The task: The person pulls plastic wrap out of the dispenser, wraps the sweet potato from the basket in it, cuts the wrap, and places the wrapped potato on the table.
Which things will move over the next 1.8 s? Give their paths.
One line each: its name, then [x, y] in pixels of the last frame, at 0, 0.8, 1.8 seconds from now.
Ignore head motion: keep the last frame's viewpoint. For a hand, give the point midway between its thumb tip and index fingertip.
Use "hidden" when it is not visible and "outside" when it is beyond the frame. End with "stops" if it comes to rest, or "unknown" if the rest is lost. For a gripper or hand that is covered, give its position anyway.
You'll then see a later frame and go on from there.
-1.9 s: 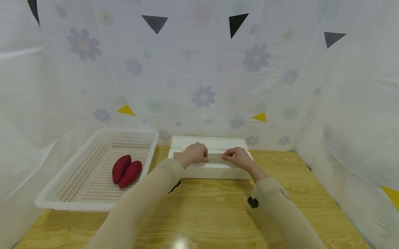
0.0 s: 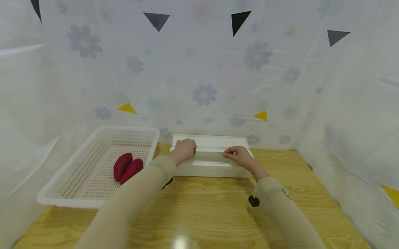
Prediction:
right hand: [225, 156] [236, 158] [236, 155]

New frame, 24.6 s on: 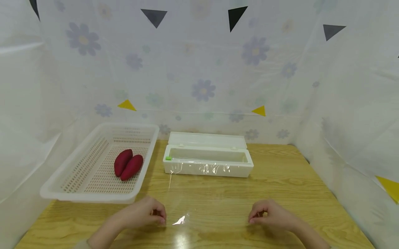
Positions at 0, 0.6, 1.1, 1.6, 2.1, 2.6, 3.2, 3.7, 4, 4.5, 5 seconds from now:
left hand: [166, 224] [165, 219] [157, 178] [138, 160] [138, 162] [136, 167] [138, 170] [137, 169] [134, 165] [131, 156] unknown

